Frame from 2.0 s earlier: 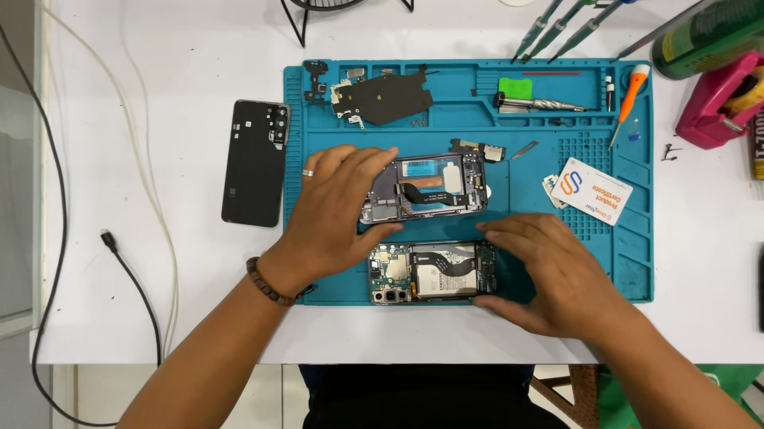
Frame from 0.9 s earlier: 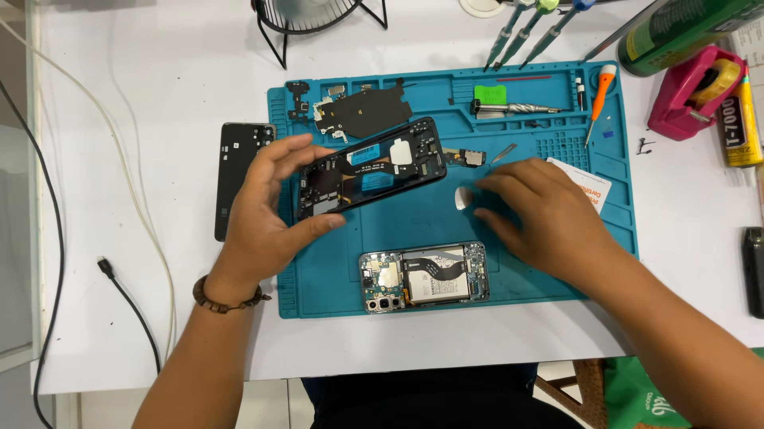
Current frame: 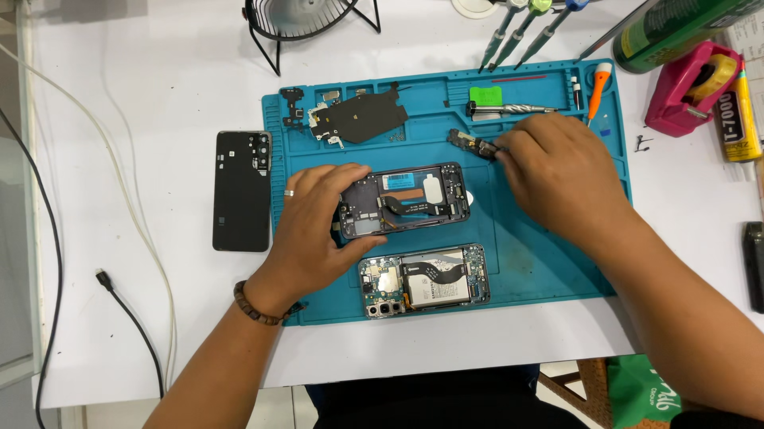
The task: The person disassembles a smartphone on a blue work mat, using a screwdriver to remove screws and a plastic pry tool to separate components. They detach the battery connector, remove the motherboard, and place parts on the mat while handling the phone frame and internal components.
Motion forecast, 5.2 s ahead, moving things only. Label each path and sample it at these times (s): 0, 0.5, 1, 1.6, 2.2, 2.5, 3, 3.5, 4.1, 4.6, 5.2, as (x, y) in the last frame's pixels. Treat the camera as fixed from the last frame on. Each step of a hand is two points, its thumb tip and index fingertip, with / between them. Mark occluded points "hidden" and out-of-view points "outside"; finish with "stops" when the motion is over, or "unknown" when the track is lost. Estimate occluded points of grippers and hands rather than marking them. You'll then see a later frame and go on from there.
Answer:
thin white flex cable: (442, 257) (442, 257) (442, 257) (442, 257) (436, 258) (435, 257) (433, 259) (435, 263) (360, 168) (367, 158) (365, 158)
left hand: (387, 241)/(367, 171) (385, 238)/(373, 174) (392, 292)/(382, 236) (385, 277)/(381, 278) (385, 262)/(382, 266) (384, 255)/(383, 271) (390, 264)/(388, 267) (400, 266)/(400, 268) (324, 175)/(332, 176) (337, 159)/(331, 160) (398, 275)/(391, 268)
right hand: (502, 151)/(505, 143) (491, 262)/(492, 251) (475, 263)/(476, 252) (476, 266)/(473, 257) (474, 264)/(475, 260) (476, 266)/(476, 259) (473, 270)/(476, 258) (465, 267)/(471, 267) (490, 245)/(494, 225) (488, 243)/(491, 214) (478, 274)/(475, 262)

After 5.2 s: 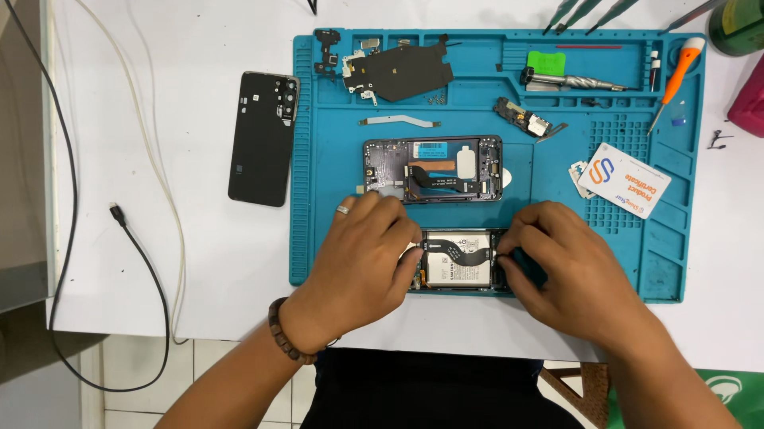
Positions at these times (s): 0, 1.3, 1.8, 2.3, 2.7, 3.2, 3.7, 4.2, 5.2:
wide black flex cable: (458, 254) (457, 254) (456, 255) (455, 259) (455, 265) (430, 184) (394, 127) stops
left hand: (419, 250)/(412, 242) (411, 241)/(409, 251) (409, 242)/(409, 252) (402, 243)/(409, 254) (414, 247)/(413, 254) (381, 176)/(382, 173) (329, 144)/(333, 138) (349, 156)/(352, 151) (397, 297)/(395, 234)
right hand: (505, 261)/(505, 248) (501, 258)/(500, 249) (498, 264)/(506, 258) (497, 261)/(503, 257) (495, 267)/(502, 268) (481, 186)/(478, 185) (433, 121)/(430, 115) (429, 279)/(433, 265) (416, 288)/(417, 278)

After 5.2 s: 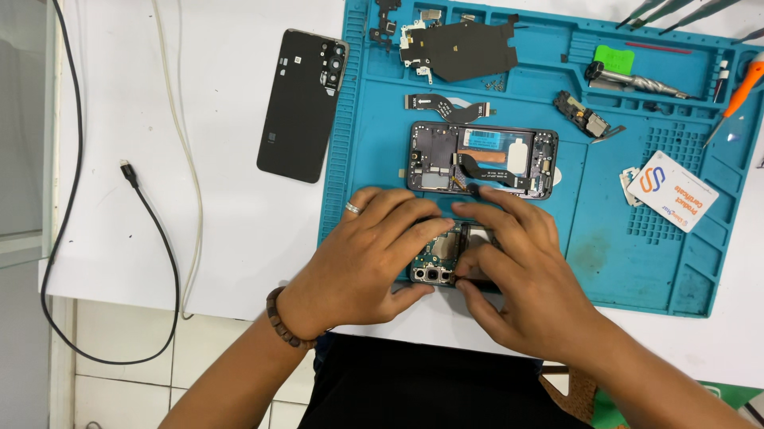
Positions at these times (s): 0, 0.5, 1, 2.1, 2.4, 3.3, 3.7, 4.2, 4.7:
open phone body with battery: (475, 257) (481, 255) (487, 259) (445, 242) (448, 243) (447, 242) (447, 243) (449, 245) (466, 247)
silver metal pry pick: (556, 176) (556, 176) (556, 176) (556, 176) (556, 176) (552, 175) (555, 178) (577, 171) (575, 172)
left hand: (438, 289)/(447, 223) (436, 289)/(451, 220) (441, 293)/(461, 227) (477, 248)/(478, 198) (480, 249)/(482, 201) (474, 244)/(481, 202) (474, 247)/(481, 202) (478, 255)/(483, 204) (460, 283)/(420, 183)
right hand: (463, 282)/(466, 272) (494, 296)/(521, 223) (509, 302)/(538, 218) (700, 170)/(721, 151) (609, 199)/(624, 169) (559, 192)/(560, 169) (560, 194)/(567, 174) (588, 176)/(623, 153) (499, 301)/(528, 233)

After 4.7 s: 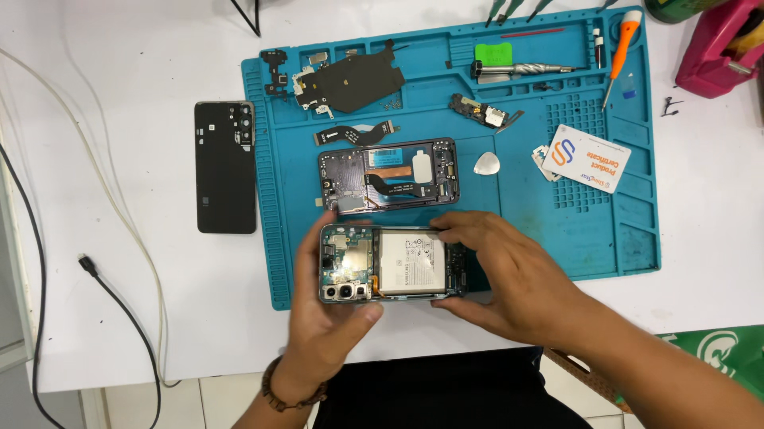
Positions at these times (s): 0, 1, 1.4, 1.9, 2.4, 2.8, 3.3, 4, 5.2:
silver precision screwdriver: (517, 69) (517, 69) (516, 72) (564, 63) (508, 221) (506, 216) (507, 221) (476, 245) (477, 237)
left hand: (375, 302)/(332, 215) (381, 302)/(353, 239) stops
right hand: (435, 306)/(441, 237) (530, 164)/(530, 147) (533, 84)/(527, 64) (547, 84)/(562, 71) (476, 235)/(512, 188) (476, 232)/(503, 188) (477, 238)/(500, 196) (461, 252)/(482, 256) (498, 241)/(482, 242)

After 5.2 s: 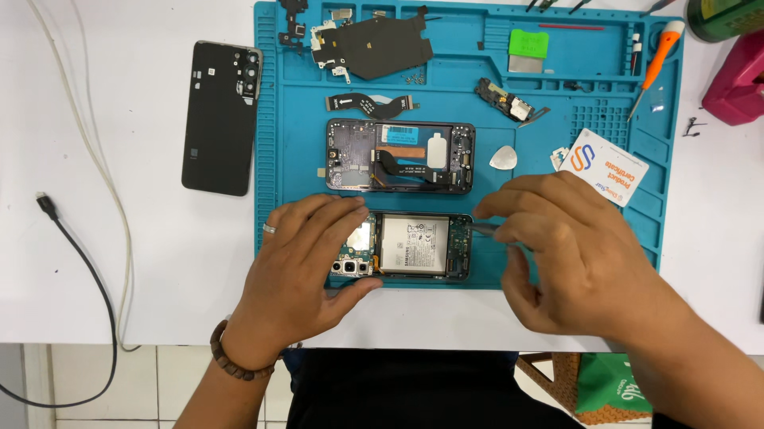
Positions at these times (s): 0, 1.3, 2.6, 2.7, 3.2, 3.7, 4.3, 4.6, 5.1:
silver precision screwdriver: (497, 230) (603, 203) (519, 232) (516, 236) (492, 257) (492, 257) (496, 246) stops
left hand: (383, 281)/(364, 214) (506, 215)/(496, 215) (438, 283)/(430, 235) stops
right hand: (520, 236)/(508, 234) (584, 194)/(647, 184) (498, 233)/(532, 228) (491, 234)/(529, 241) (479, 262)/(503, 264) (486, 269)/(505, 264) (466, 281)/(510, 243) (468, 281)/(510, 245) (475, 259)/(516, 249)

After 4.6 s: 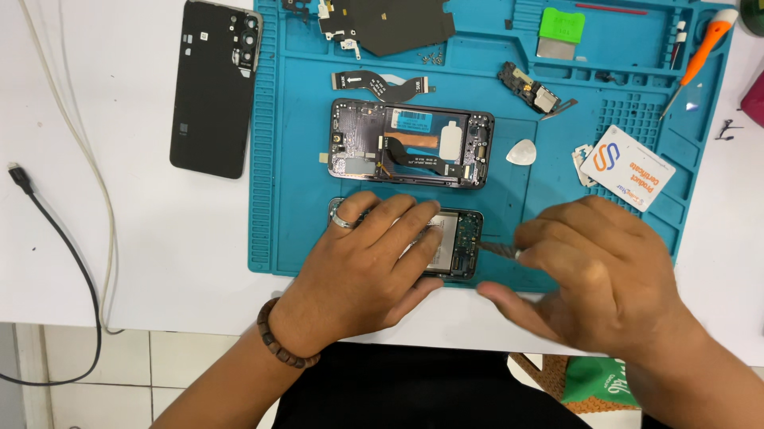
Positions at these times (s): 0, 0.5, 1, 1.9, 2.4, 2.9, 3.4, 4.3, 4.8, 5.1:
silver precision screwdriver: (513, 251) (517, 254) (509, 260) (570, 253) (644, 211) (646, 211) (552, 251) (526, 257) (505, 291) (513, 281)
left hand: (442, 280)/(434, 233) (442, 282)/(433, 235) (439, 280)/(433, 235) (482, 244)/(477, 246) (498, 202)/(501, 231) (506, 203)/(502, 232) (460, 277)/(450, 220) (455, 279)/(442, 222) stops
right hand: (477, 288)/(528, 254) (485, 263)/(533, 258) (523, 276)/(518, 280) (536, 257)/(600, 258) (611, 199)/(690, 207) (613, 201)/(693, 200) (524, 250)/(574, 248) (497, 260)/(538, 261) (525, 307)/(522, 303) (495, 287)/(532, 291)

